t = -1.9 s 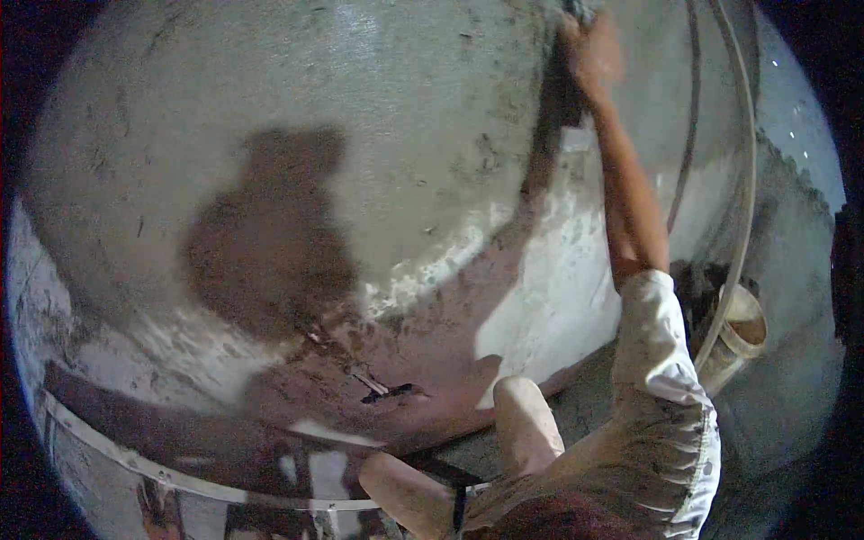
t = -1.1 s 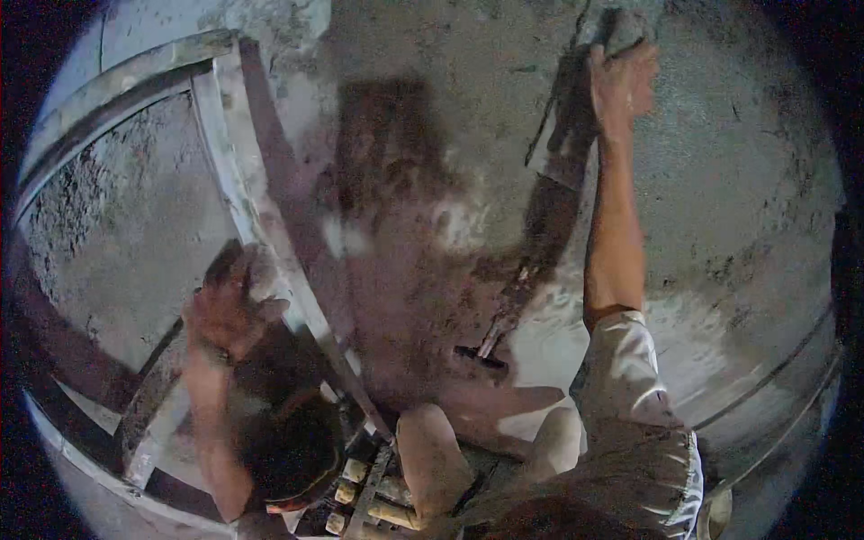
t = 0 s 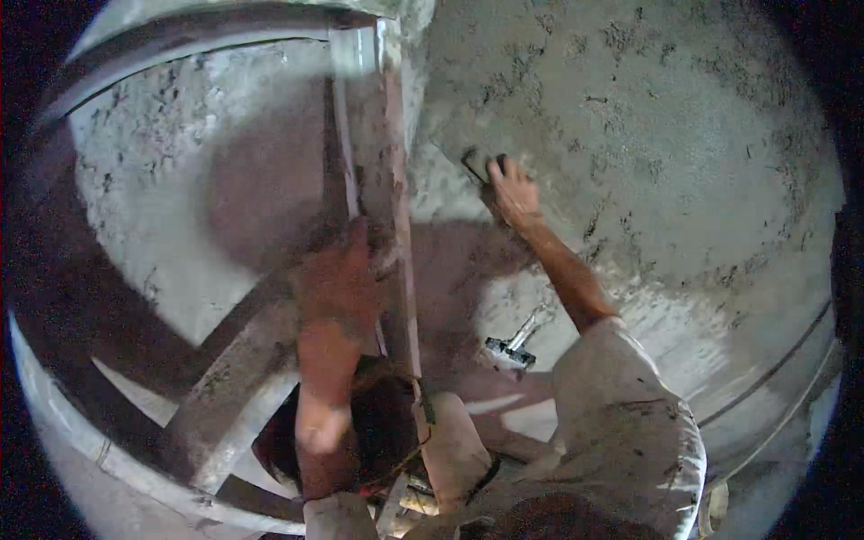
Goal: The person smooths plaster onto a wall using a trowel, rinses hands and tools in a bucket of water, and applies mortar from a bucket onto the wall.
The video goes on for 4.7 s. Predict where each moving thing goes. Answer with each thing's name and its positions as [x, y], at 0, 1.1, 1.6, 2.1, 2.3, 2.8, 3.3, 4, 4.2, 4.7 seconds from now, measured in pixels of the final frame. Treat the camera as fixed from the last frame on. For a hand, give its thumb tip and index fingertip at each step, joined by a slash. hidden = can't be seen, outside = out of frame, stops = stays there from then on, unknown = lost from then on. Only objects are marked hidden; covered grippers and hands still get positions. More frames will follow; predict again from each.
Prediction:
rectangular plastering float: [489, 182] [510, 207] [607, 201] [581, 217] [584, 216] [589, 219] [492, 208] [464, 131] [458, 117] [455, 117]
left hand: [388, 263]/[359, 203] [389, 279]/[368, 214] [403, 260]/[359, 206] [375, 224]/[337, 198] [488, 264]/[485, 247] [584, 248]/[561, 234] [510, 244]/[487, 228] [466, 141]/[442, 120] [454, 122]/[436, 101] [462, 120]/[435, 99]
right hand: [497, 178]/[502, 157] [514, 222]/[521, 194] [607, 213]/[634, 195] [563, 236]/[593, 220] [560, 234]/[593, 220] [585, 253]/[605, 228] [761, 325]/[769, 335] [741, 334]/[746, 339] [738, 320]/[744, 328] [738, 328]/[744, 335]

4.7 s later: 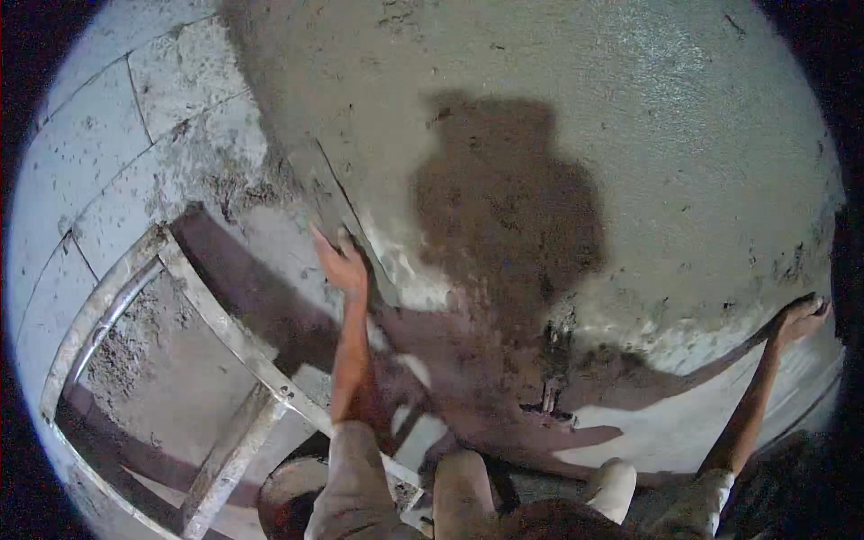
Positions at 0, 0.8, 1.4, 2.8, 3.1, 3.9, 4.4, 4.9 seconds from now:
rectangular plastering float: [336, 223] [294, 144] [348, 131] [406, 191] [356, 146] [445, 216] [428, 180] [448, 156]
left hand: [342, 223]/[309, 217] [299, 141]/[263, 134] [358, 145]/[319, 128] [409, 198]/[361, 183] [376, 158]/[328, 143] [455, 225]/[412, 204] [448, 194]/[399, 171] [448, 170]/[395, 146]

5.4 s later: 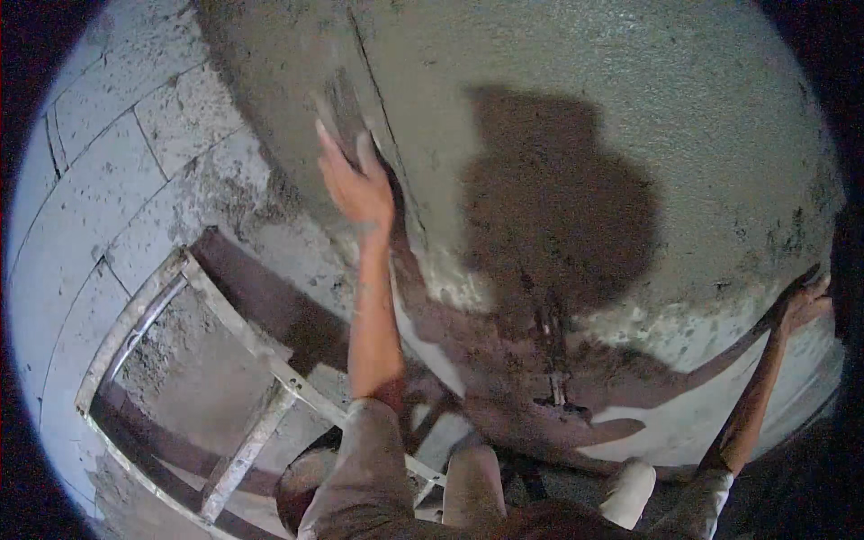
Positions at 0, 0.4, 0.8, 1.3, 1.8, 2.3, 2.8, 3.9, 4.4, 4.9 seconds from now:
rectangular plastering float: [354, 119] [287, 128] [207, 35] [276, 147] [271, 143] [298, 147] [479, 79] [358, 449] outside [557, 304]
left hand: [364, 136]/[316, 126] [286, 131]/[255, 134] [213, 34]/[192, 41] [282, 150]/[259, 158] [281, 145]/[250, 151] [320, 146]/[279, 151] [531, 78]/[455, 96] [279, 418]/[324, 405] [362, 523]/[383, 497] [483, 304]/[436, 347]
right hand: [824, 267]/[833, 268] [820, 278]/[828, 279] [811, 318]/[821, 319] [828, 346]/[833, 324] unknown

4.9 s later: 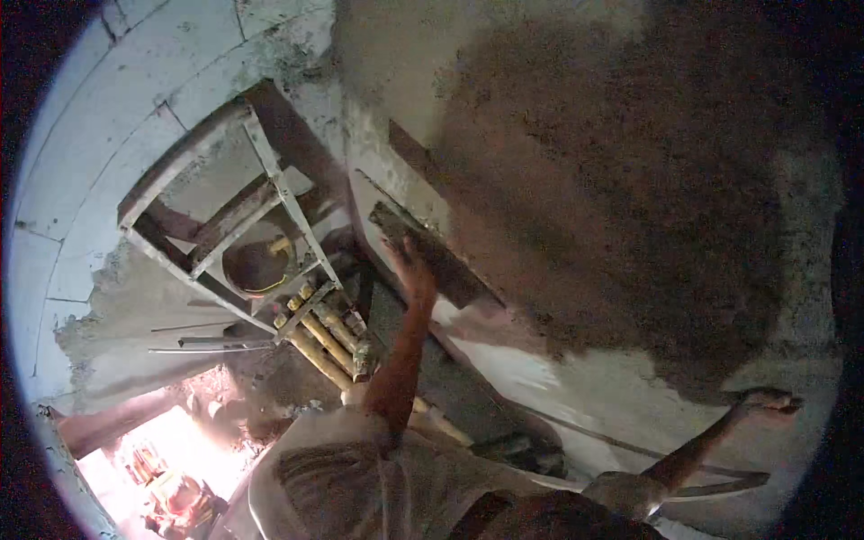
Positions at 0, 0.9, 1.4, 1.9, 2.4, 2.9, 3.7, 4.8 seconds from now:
rectangular plastering float: [425, 252] [453, 185] [470, 143] [420, 160] [556, 239] [442, 325] [389, 336] [544, 482]
left hand: [401, 237]/[374, 232] [439, 175]/[411, 161] [466, 139]/[423, 123] [381, 134]/[369, 126] [561, 251]/[524, 224] [448, 318]/[424, 299] [387, 333]/[384, 316] [526, 489]/[547, 477]
right hand: [786, 390]/[799, 392] [789, 411]/[797, 427] [790, 405]/[798, 414] [782, 400]/[789, 404] [785, 378]/[798, 391] [713, 357]/[738, 359] [468, 418]/[495, 401] [364, 495]/[364, 495]

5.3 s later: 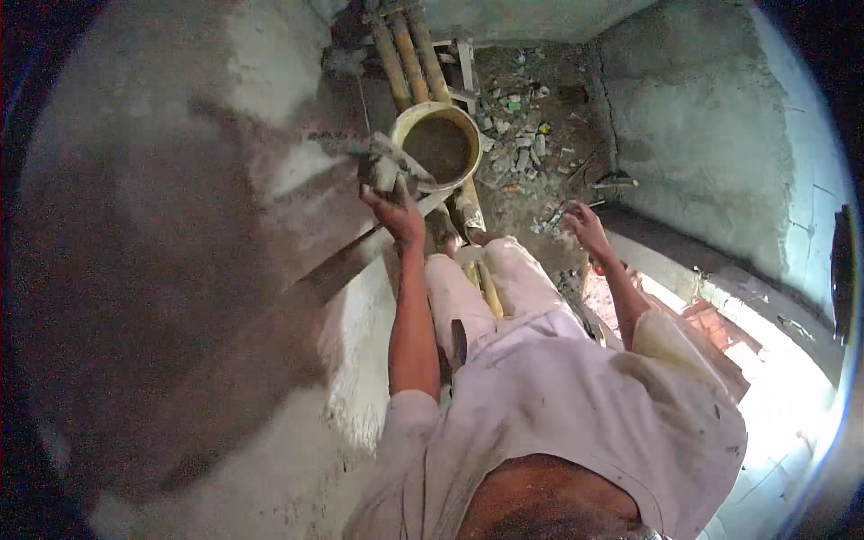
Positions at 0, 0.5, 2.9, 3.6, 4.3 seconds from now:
rectangular plastering float: [378, 159] [372, 151] [418, 170] [415, 182] [423, 191]
small white plastic water scoop: hidden hidden [463, 164] [436, 152] [443, 193]
left hand: [397, 175]/[358, 177] [412, 170]/[398, 167] [437, 162]/[433, 163] [423, 187]/[407, 180] [434, 195]/[422, 190]
right hand: [563, 211]/[565, 198] [439, 156]/[446, 140] [461, 139]/[463, 135] [441, 167]/[434, 165] [423, 183]/[419, 180]

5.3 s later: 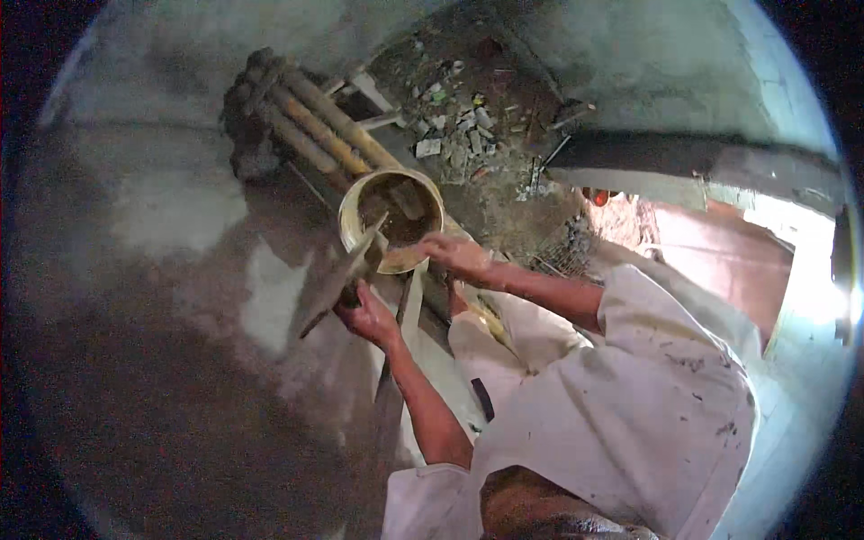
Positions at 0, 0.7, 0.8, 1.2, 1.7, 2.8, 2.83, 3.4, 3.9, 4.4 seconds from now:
rectangular plastering float: [344, 277] [408, 226] [430, 193] [558, 191] [574, 319] [464, 434] [462, 437] [437, 426] [460, 512] outside
left hand: [369, 277]/[355, 280] [382, 322]/[345, 289] [385, 334]/[328, 305] [298, 318]/[281, 286] [287, 223]/[277, 201] [602, 262]/[629, 261] [600, 262]/[625, 260] [622, 356]/[629, 356] [599, 507]/[602, 511] [590, 529]/[591, 536]
right hand: [442, 257]/[417, 241] [439, 241]/[426, 215] [463, 214]/[459, 183] [547, 202]/[570, 177] [566, 328]/[585, 328] [460, 430]/[456, 441] [458, 432]/[453, 443] [442, 434]/[422, 437] [470, 509]/[448, 512] outside

